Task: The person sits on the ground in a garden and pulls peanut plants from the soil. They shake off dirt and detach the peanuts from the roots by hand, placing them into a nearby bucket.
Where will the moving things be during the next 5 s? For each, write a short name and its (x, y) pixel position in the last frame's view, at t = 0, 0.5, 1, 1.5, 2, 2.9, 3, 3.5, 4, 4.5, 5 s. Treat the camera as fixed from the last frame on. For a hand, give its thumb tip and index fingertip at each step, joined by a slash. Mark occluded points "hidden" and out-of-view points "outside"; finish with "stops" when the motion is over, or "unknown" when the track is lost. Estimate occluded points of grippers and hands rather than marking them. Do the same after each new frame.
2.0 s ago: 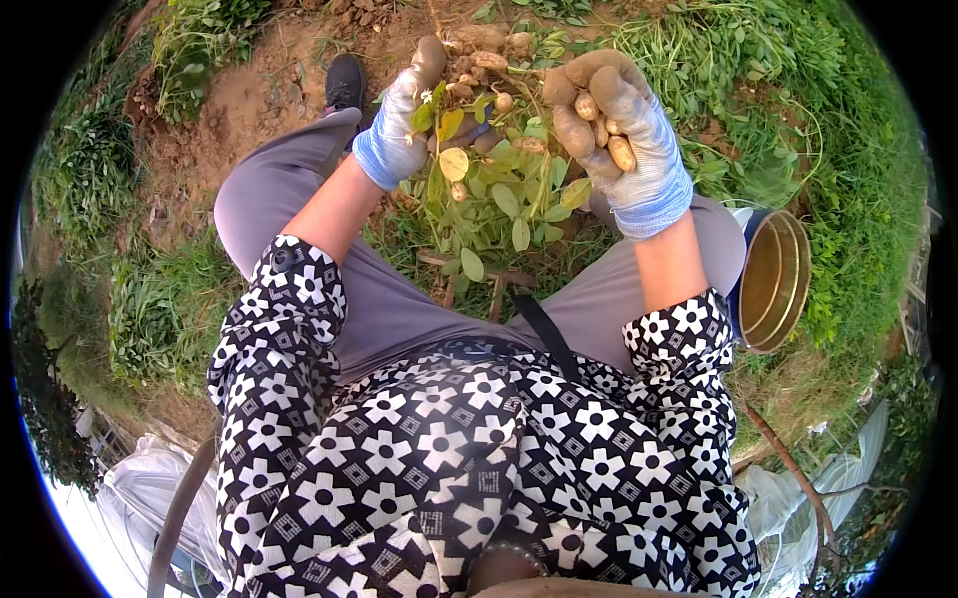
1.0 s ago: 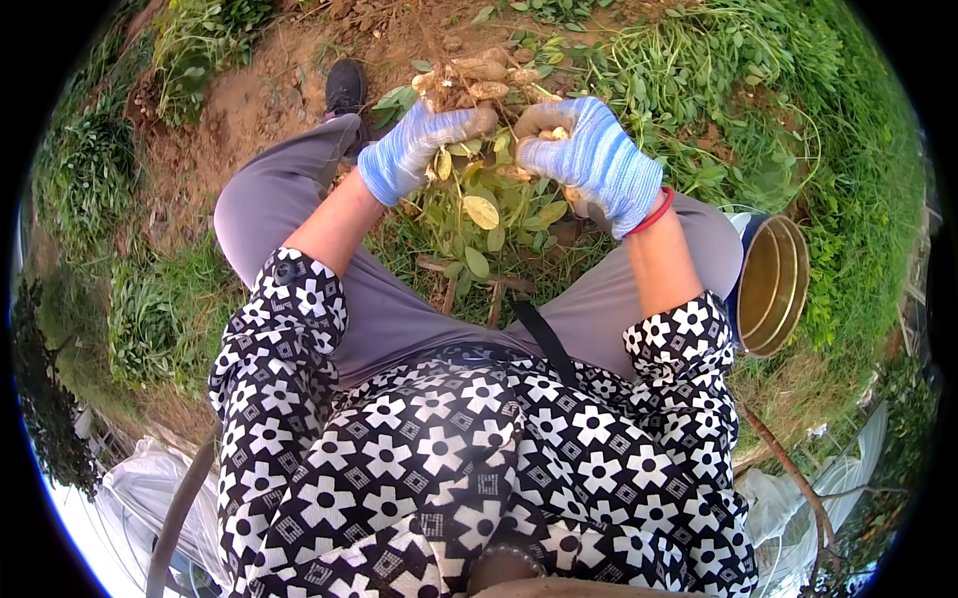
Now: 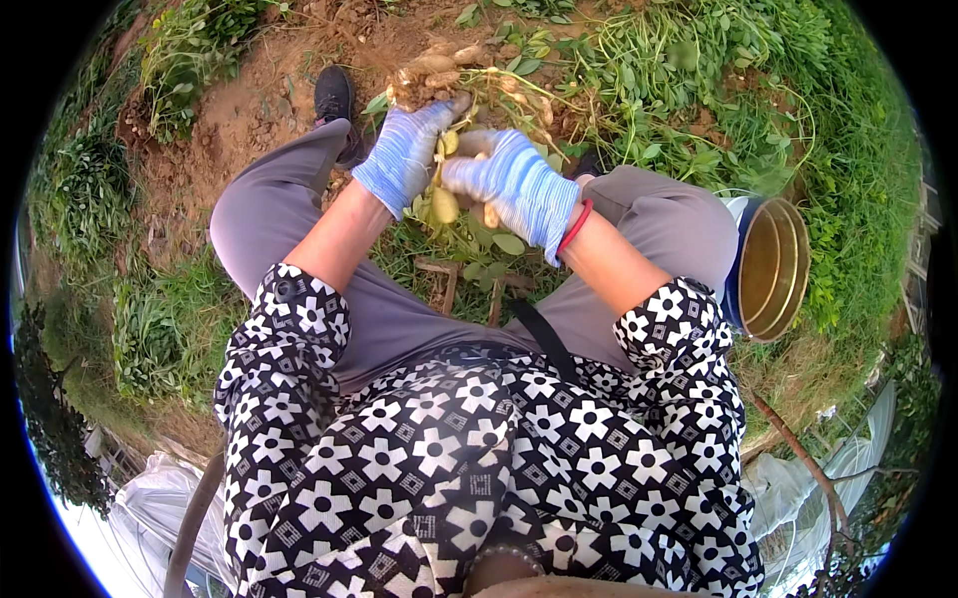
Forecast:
uprooted peanut plant: (452, 149) (465, 135) (469, 146) (471, 147) (465, 161) (466, 162) (462, 161) (454, 164) (467, 167) (471, 177) (462, 176)
handful of peanuts: (491, 212) (793, 216) hidden hidden hidden hidden hidden hidden hidden hidden hidden
left hand: (463, 100)/(469, 92) (420, 120)/(438, 89) (431, 135)/(463, 111) (443, 87)/(470, 80) (462, 120)/(480, 105) (458, 130)/(477, 113) (456, 130)/(477, 115) (451, 134)/(471, 130) (499, 134)/(498, 90) (489, 180)/(503, 142) (474, 183)/(487, 140)
right hand: (432, 188)/(430, 189) (805, 187)/(800, 184) (771, 178)/(782, 161) (515, 100)/(509, 75) (515, 147)/(499, 147) (474, 126)/(485, 95) (476, 122)/(485, 104) (561, 152)/(534, 144) (483, 134)/(489, 104) (511, 174)/(519, 161) (557, 116)/(531, 116)

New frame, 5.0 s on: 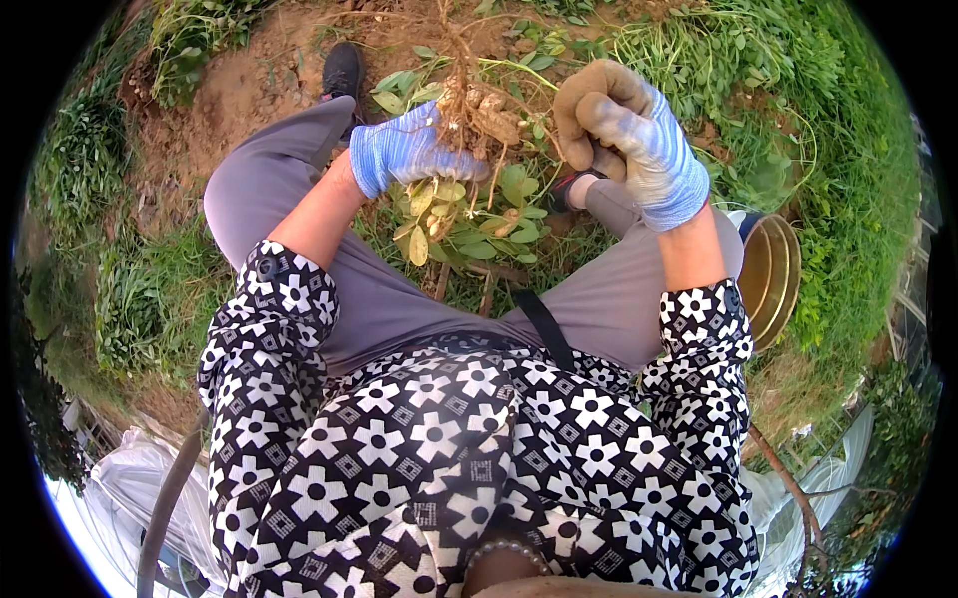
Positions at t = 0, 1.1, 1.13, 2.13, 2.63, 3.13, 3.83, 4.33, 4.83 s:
uprooted peanut plant: (472, 164) (461, 181) (461, 180) (481, 198) (473, 191) (478, 199) (443, 222) (450, 186) (443, 224)
handful of peanuts: hidden hidden hidden (553, 180) (548, 178) (543, 175) (544, 173) (522, 193) (564, 219)
left hand: (483, 172)/(500, 130) (468, 164)/(485, 157) (469, 158)/(487, 151) (481, 229)/(501, 189) (469, 220)/(490, 168) (458, 222)/(483, 181) (426, 242)/(462, 182) (447, 218)/(472, 171) (423, 253)/(456, 208)
right hand: (587, 111)/(557, 109) (587, 136)/(559, 141) (563, 139)/(545, 144) (522, 216)/(514, 199) (511, 187)/(524, 202) (533, 208)/(519, 166) (519, 203)/(500, 186) (487, 192)/(478, 162) (537, 239)/(540, 234)

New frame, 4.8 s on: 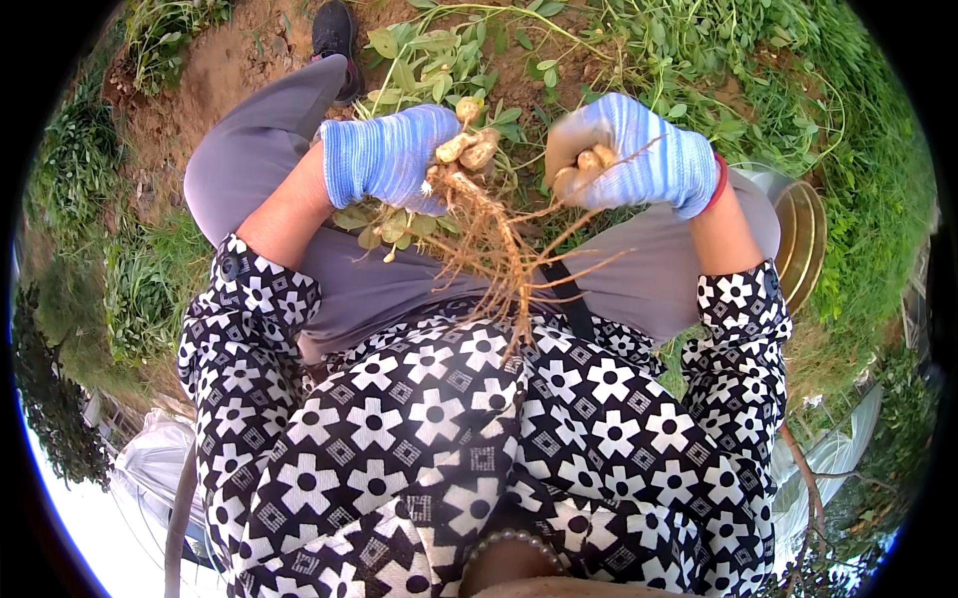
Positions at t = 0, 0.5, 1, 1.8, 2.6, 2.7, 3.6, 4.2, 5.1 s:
uprooted peanut plant: (452, 172) (454, 174) (479, 198) (462, 197) (462, 200) (462, 198) (460, 182) (471, 178) (470, 150)
handful of peanuts: (590, 161) (578, 129) (535, 182) (585, 156) (532, 146) (531, 152) (549, 188) (543, 159) (572, 106)
left hand: (430, 205)/(465, 154) (458, 201)/(461, 163) (460, 222)/(463, 183) (422, 214)/(441, 179) (449, 206)/(474, 176) (446, 207)/(470, 175) (461, 201)/(475, 167) (451, 207)/(464, 163) (462, 177)/(471, 140)
right hand: (561, 184)/(563, 178) (524, 172)/(504, 126) (513, 188)/(515, 169) (594, 178)/(548, 165) (507, 163)/(466, 140) (505, 160)/(472, 138) (516, 196)/(495, 169) (517, 167)/(515, 140) (528, 145)/(508, 117)

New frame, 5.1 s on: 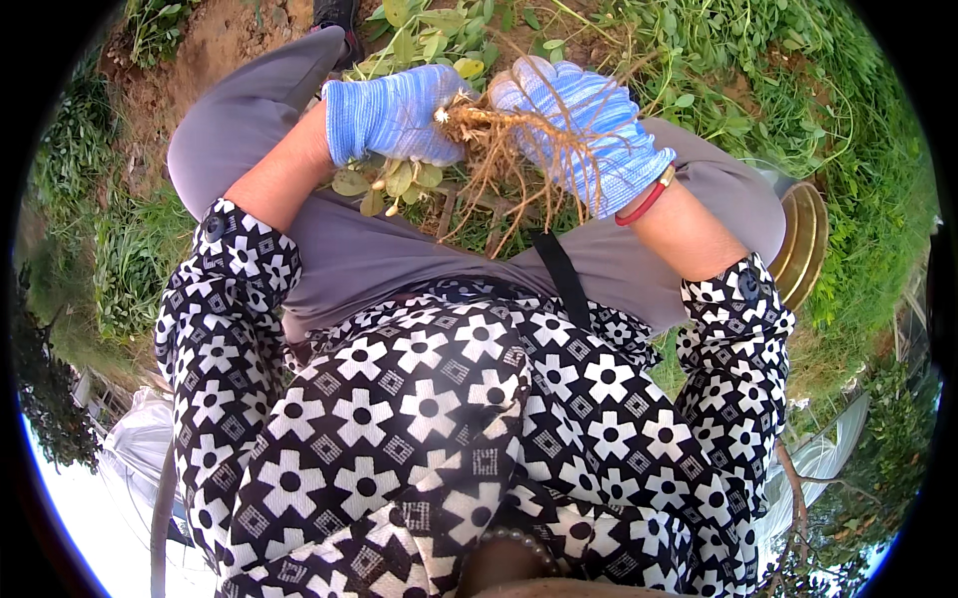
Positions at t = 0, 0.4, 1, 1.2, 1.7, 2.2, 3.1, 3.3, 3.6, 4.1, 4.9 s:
uprooted peanut plant: (464, 126) (427, 89) (409, 112) (414, 111) (416, 110) (422, 89) (433, 38) (416, 43) (436, 43) (443, 29) (445, 25)
handful of peanuts: (575, 85) (589, 64) (576, 55) (556, 48) (522, 42) (652, 2) hidden hidden hidden hidden hidden
left hand: (454, 153)/(467, 116) (402, 79)/(440, 38) (380, 95)/(411, 58) (392, 112)/(431, 69) (425, 126)/(463, 85) (320, 70)/(371, 21) outside outside/(324, 14) outside outside outside
right hand: (526, 123)/(506, 93) (568, 67)/(559, 70) (537, 31)/(502, 34) (492, 47)/(461, 15) (472, 60)/(439, 26) (627, 2)/outside (784, 213)/(790, 219) (801, 97)/(804, 77) (470, 7)/outside outside outside

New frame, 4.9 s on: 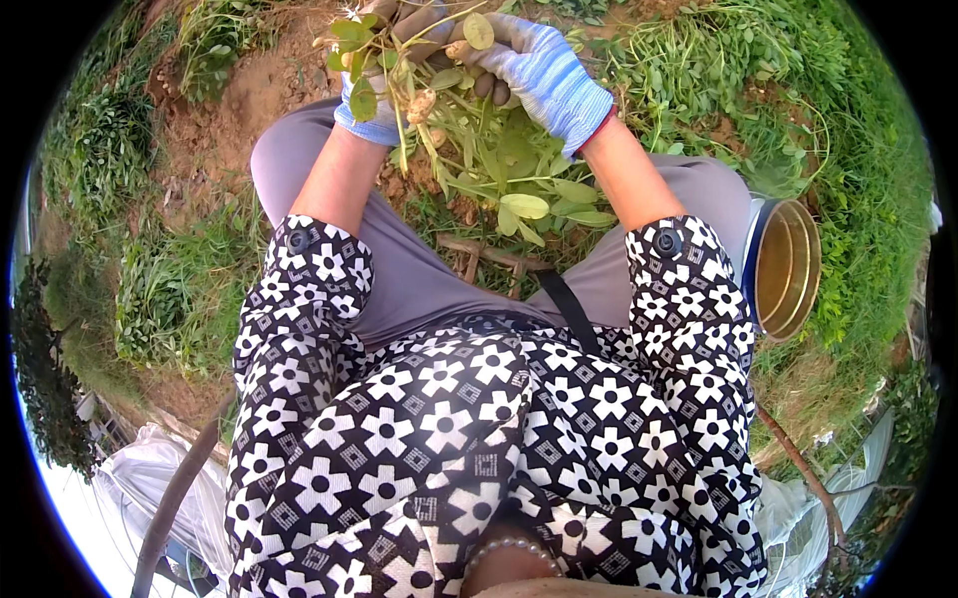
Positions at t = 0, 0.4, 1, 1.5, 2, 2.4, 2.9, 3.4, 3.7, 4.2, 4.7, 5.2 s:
uprooted peanut plant: (464, 102) (451, 100) (454, 97) (470, 92) (476, 86) (488, 85) (458, 80) (457, 63) (455, 51) (470, 45) (465, 66) (458, 57)
handful of peanuts: hidden hidden hidden (612, 5) hidden hidden hidden hidden hidden hidden (498, 28) (577, 54)
left hand: (378, 4)/(410, 16) (383, 15)/outside outside/(389, 7) (351, 15)/outside outside outside outside outside outside outside outside outside
right hand: (461, 50)/(451, 39) (476, 44)/(467, 33) (493, 9)/(471, 2) outside (478, 66)/(482, 41) (526, 36)/(521, 30) (611, 69)/(613, 71) (499, 57)/(495, 47) (478, 32)/(490, 37) (474, 13)/(493, 4) (490, 34)/(483, 25) (581, 38)/(566, 27)

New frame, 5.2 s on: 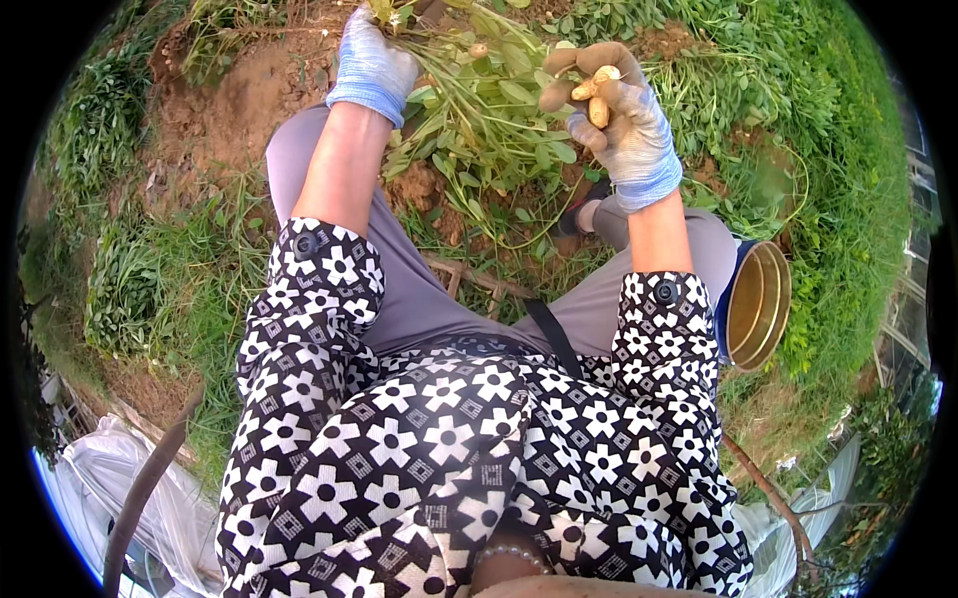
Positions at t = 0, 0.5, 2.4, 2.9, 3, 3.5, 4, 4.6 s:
uprooted peanut plant: (472, 78) (471, 77) (514, 76) (517, 83) (516, 87) (507, 95) (501, 100) (498, 89)
handful of peanuts: (597, 94) (519, 78) hidden hidden hidden hidden (742, 306) hidden
right hand: (604, 80)/(592, 68) (493, 70)/(500, 45) (444, 91)/(453, 83) (434, 103)/(435, 102) (442, 108)/(441, 102) (551, 156)/(537, 153) (762, 288)/(756, 291) (657, 123)/(693, 55)

